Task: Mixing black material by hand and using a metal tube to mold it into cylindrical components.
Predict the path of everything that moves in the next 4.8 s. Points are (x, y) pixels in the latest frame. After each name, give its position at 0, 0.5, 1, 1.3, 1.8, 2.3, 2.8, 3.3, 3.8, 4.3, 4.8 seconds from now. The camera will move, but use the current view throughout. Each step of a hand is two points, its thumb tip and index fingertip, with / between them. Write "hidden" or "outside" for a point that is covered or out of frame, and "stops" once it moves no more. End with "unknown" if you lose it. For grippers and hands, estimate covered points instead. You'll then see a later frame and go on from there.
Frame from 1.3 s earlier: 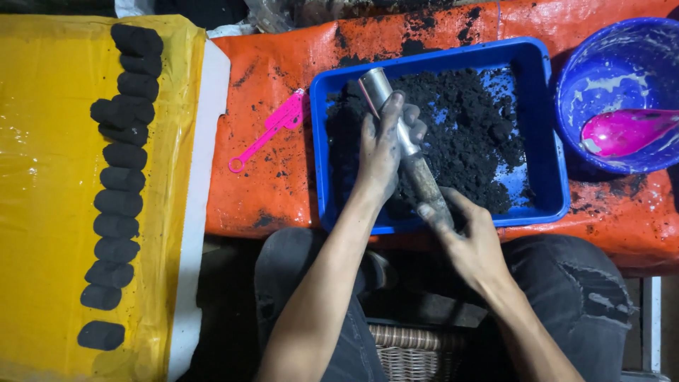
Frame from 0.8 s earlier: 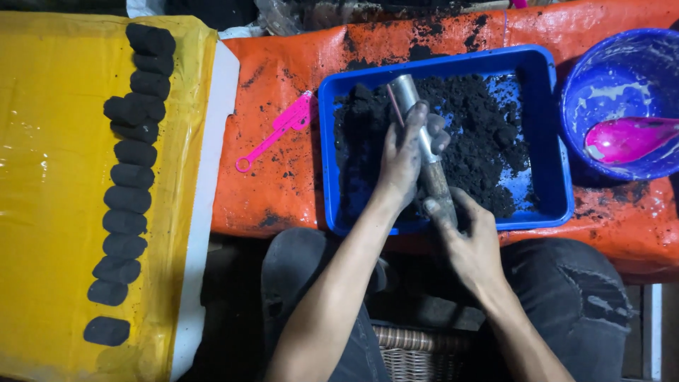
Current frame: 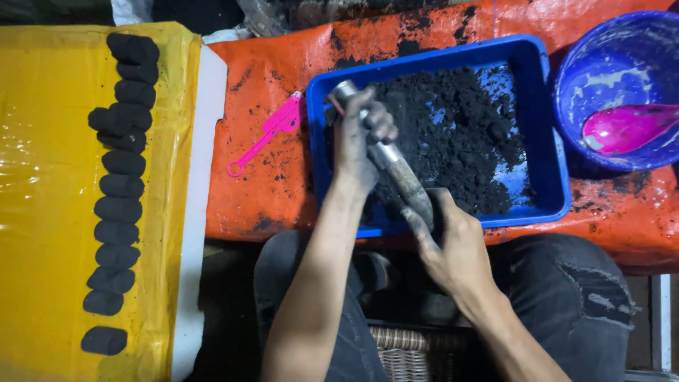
silver metal tube: (366, 125) (382, 129) (391, 127) (391, 132) (415, 148) (406, 137) (414, 144) (426, 149) (443, 157) (432, 138) (376, 120)
wooden plunger rod: (411, 191) (413, 196) (419, 198) (420, 200) (433, 209) (427, 200) (435, 206) (446, 205) (446, 215) (413, 218) (354, 194)
black molded cylinder: hidden hidden hidden hidden hidden hidden hidden (409, 94) (439, 89) (448, 73) (538, 112)
left hand: (374, 86)/(368, 110) (400, 95)/(389, 115) (415, 101)/(403, 121) (419, 105)/(407, 123) (441, 120)/(429, 138) (433, 112)/(420, 129) (444, 118)/(429, 134) (457, 123)/(443, 145) (480, 138)/(465, 152) (463, 154)/(445, 150) (402, 134)/(384, 122)
right hand: (405, 217)/(419, 201) (410, 216)/(412, 212) (414, 211)/(419, 210) (414, 209)/(418, 214) (419, 202)/(424, 202) (417, 209)/(416, 222) (420, 211)/(429, 220) (419, 212)/(428, 203) (430, 219)/(432, 228) (427, 202)/(437, 200) (506, 112)/(519, 105)

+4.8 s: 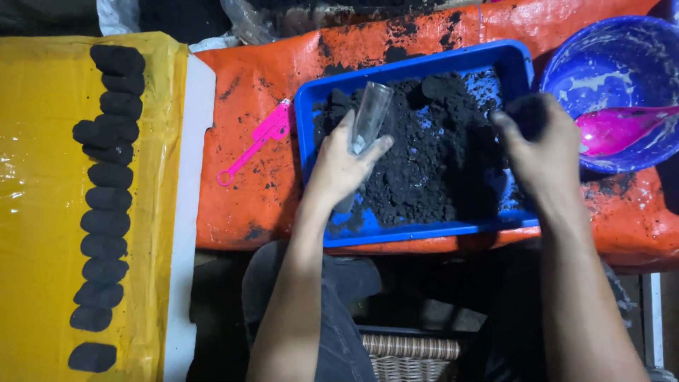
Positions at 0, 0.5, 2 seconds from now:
silver metal tube: (365, 127) (410, 162) (403, 174)
wooden plunger rod: (344, 202) hidden (363, 195)
black molded cylinder: (526, 116) (460, 59) (385, 102)
left hand: (392, 140)/(374, 128) (408, 182)/(404, 151) (384, 109)/(379, 94)
right hand: (495, 117)/(507, 109) (436, 80)/(448, 54) (399, 123)/(389, 87)

